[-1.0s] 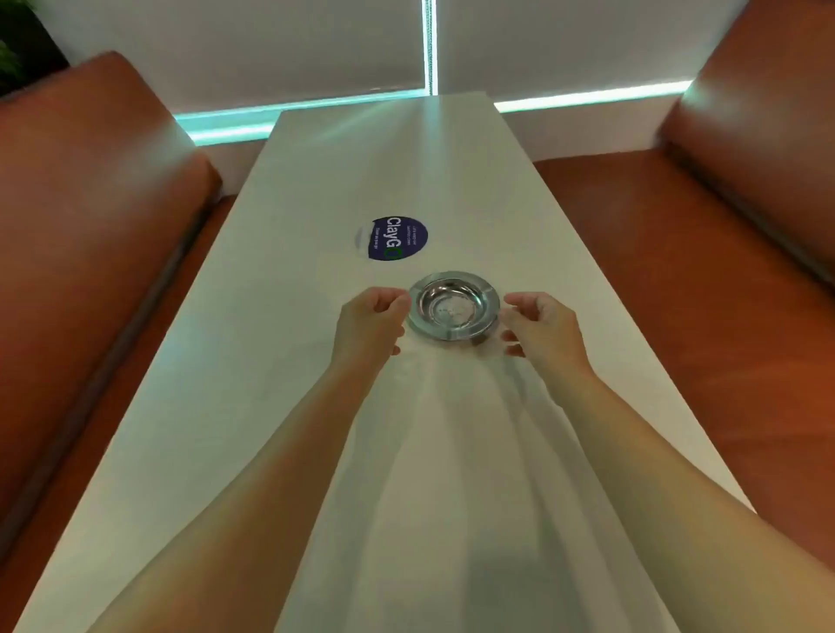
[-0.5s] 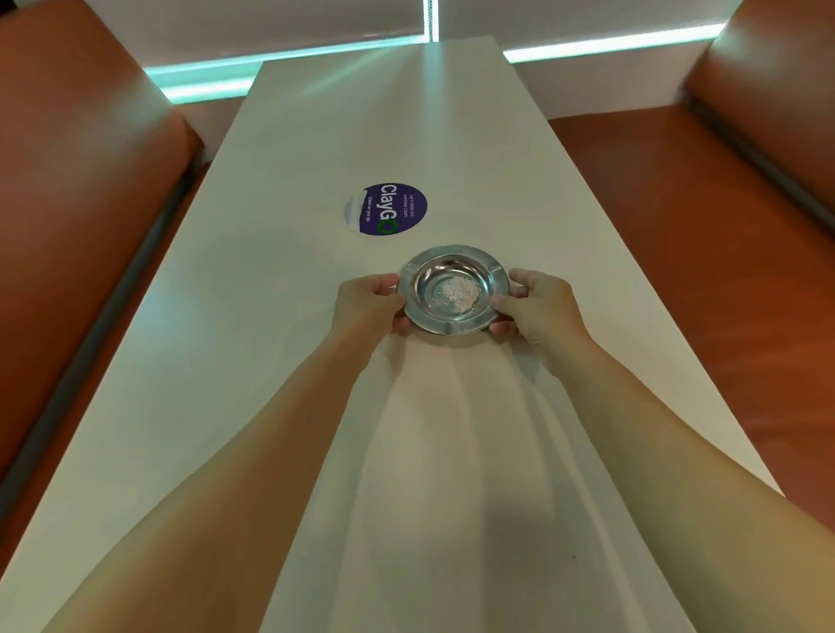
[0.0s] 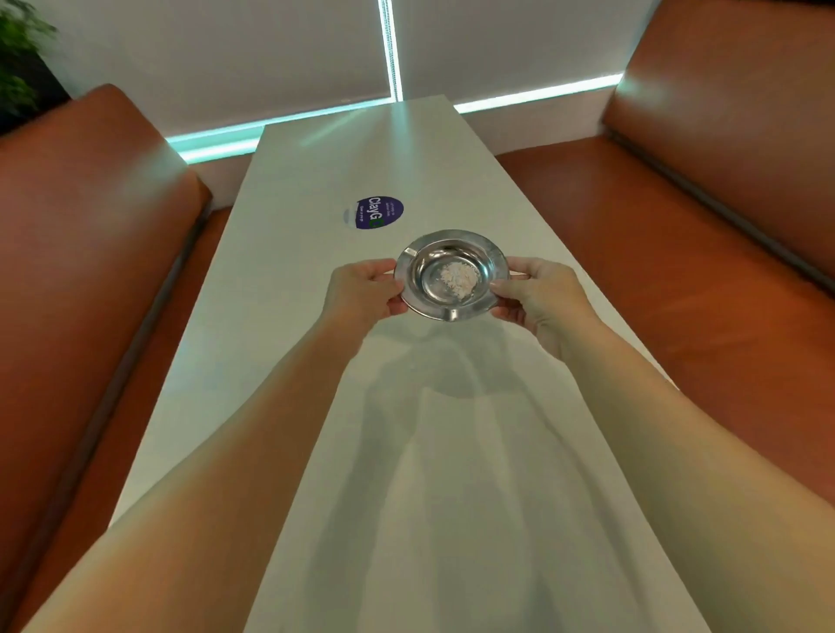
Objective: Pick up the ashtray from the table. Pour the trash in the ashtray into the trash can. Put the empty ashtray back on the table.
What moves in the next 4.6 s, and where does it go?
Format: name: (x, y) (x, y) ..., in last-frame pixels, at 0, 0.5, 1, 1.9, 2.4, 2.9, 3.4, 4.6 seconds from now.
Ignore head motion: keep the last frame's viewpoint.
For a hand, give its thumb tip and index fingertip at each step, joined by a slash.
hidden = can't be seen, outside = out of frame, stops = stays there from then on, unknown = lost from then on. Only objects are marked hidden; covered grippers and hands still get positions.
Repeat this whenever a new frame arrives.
round metal ashtray: (451, 275) outside outside outside (704, 587) (664, 562) (647, 557) (702, 547)
white trash can lid: hidden (669, 561) (669, 561) (669, 561) (661, 518) (656, 503) (658, 503) (687, 566)
clump of whitish trash: (458, 279) outside outside outside (707, 586) (659, 556) (655, 571) hidden
left hand: (401, 283)/(395, 265) (684, 616)/(657, 536) outside (676, 590)/(637, 548) (657, 530)/(621, 492) (637, 514)/(621, 490) (637, 515)/(624, 491) (656, 530)/(663, 527)
right hand: (488, 287)/(489, 263) outside outside outside (726, 594)/(733, 587) (676, 561)/(678, 557) (670, 560)/(654, 550) (729, 557)/(728, 553)

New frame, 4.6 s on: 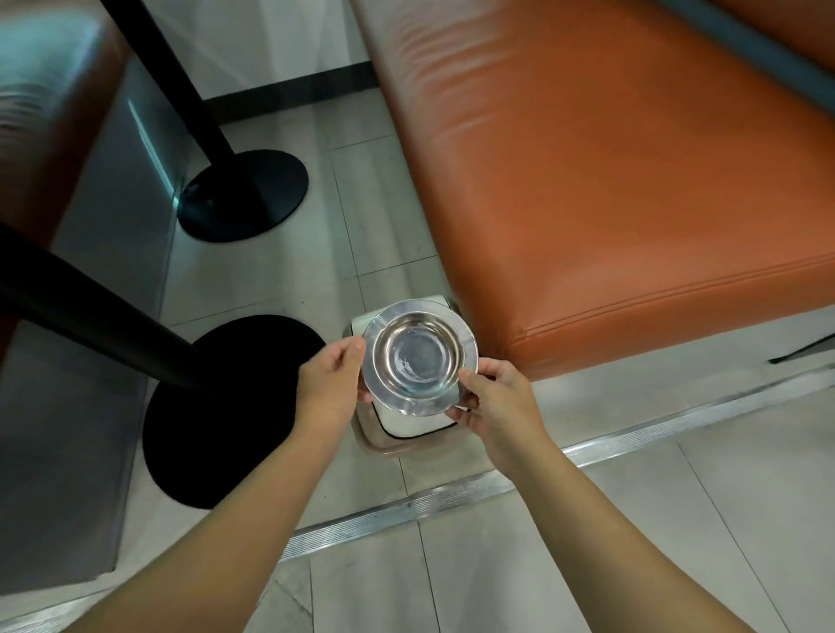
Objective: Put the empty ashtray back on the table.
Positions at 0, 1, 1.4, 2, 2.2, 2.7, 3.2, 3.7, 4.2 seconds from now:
round metal ashtray: (419, 356) hidden hidden hidden hidden outside outside outside outside

